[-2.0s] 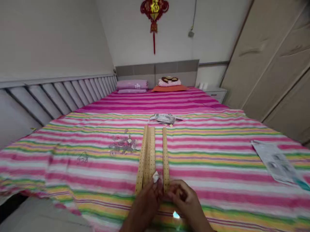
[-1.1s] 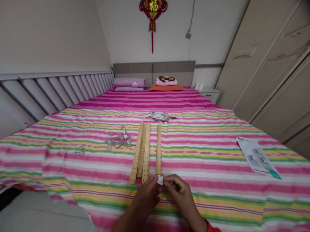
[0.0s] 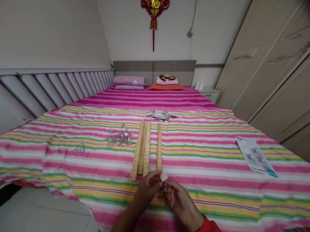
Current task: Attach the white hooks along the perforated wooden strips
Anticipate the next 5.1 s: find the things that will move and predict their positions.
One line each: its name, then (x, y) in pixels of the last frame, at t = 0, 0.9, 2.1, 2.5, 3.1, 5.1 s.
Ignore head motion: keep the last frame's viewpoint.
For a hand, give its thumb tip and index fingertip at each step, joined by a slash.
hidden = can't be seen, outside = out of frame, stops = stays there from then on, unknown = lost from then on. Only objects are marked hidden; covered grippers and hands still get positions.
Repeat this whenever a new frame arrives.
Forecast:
white adhesive hook: (164, 177) (160, 170) (158, 173) (159, 173) (159, 173) (160, 171)
left hand: (164, 183)/(162, 172) (159, 167)/(159, 169) (153, 174)/(158, 168) (162, 179)/(158, 169) (161, 180)/(158, 170) (157, 176)/(160, 167)
right hand: (165, 179)/(166, 185) (162, 166)/(163, 171) (161, 168)/(165, 175) (161, 169)/(163, 177) (161, 171)/(163, 176) (164, 175)/(162, 171)

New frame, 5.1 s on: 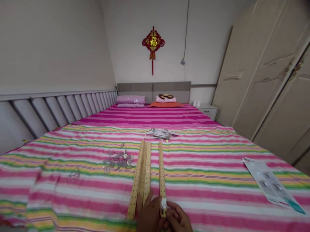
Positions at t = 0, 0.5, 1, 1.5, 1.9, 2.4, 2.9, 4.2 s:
white adhesive hook: hidden (126, 155) (126, 155) (125, 156) (154, 180) (163, 191) (166, 190) (166, 192)
left hand: (160, 210)/(163, 198) (134, 170)/(138, 167) (129, 164)/(131, 167) (129, 160)/(127, 158) (152, 182)/(152, 182) (160, 188)/(161, 187) (164, 183)/(163, 194) (162, 191)/(165, 197)

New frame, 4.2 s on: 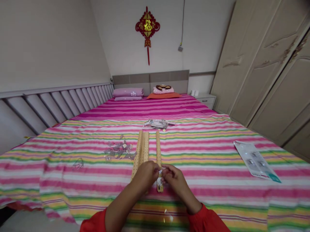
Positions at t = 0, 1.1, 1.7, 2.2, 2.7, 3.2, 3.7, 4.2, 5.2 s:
white adhesive hook: hidden hidden hidden (124, 145) (124, 145) (124, 146) (120, 146) (147, 157) (159, 160)
left hand: (157, 172)/(160, 176) (157, 167)/(160, 165) (156, 168)/(159, 167) (156, 169)/(158, 170) (126, 151)/(130, 150) (126, 152)/(127, 155) (120, 147)/(118, 148) (146, 157)/(144, 157) (157, 158)/(157, 158)
right hand: (161, 172)/(161, 167) (161, 165)/(163, 169) (160, 165)/(163, 169) (160, 166)/(164, 169) (162, 162)/(165, 171) (163, 162)/(165, 171) (163, 162)/(165, 171) (163, 162)/(164, 167) (160, 157)/(162, 160)

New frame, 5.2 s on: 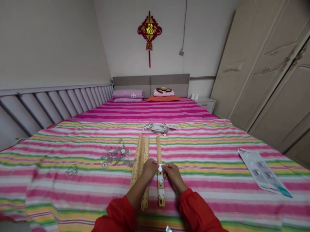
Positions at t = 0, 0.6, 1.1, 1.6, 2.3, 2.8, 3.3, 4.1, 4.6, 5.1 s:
white adhesive hook: hidden hidden hidden hidden hidden hidden hidden (121, 153) (120, 156) (122, 159)
left hand: (157, 166)/(158, 166) (157, 166)/(158, 165) (157, 166)/(158, 166) (157, 167)/(159, 166) (129, 150)/(130, 153) unknown

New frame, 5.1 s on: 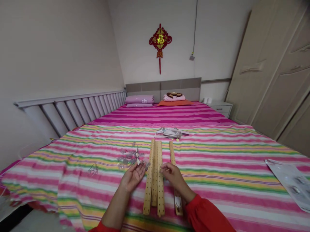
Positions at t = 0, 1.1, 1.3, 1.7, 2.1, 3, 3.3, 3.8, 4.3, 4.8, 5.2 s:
white adhesive hook: (138, 162) (144, 164) (151, 168) (164, 172) (173, 170) (176, 171) (176, 165) (175, 163) stops
right hand: (162, 170)/(162, 169) (151, 163)/(150, 162) (156, 165)/(152, 164) (168, 171)/(165, 172) (175, 171)/(175, 173) (181, 164)/(181, 167) (178, 162)/(179, 166) (176, 160)/(178, 162) stops

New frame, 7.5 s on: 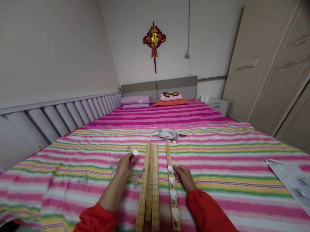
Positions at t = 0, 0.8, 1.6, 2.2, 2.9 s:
white adhesive hook: (136, 153) (167, 171) (171, 172) (172, 171) (171, 161)
left hand: (134, 152)/(134, 153) (160, 173)/(162, 171) (171, 172)/(167, 168) (172, 171)/(170, 173) (172, 160)/(169, 163)
right hand: (174, 165)/(176, 172) (169, 175)/(168, 174) (174, 172)/(175, 176) (173, 166)/(174, 170) (173, 160)/(173, 161)

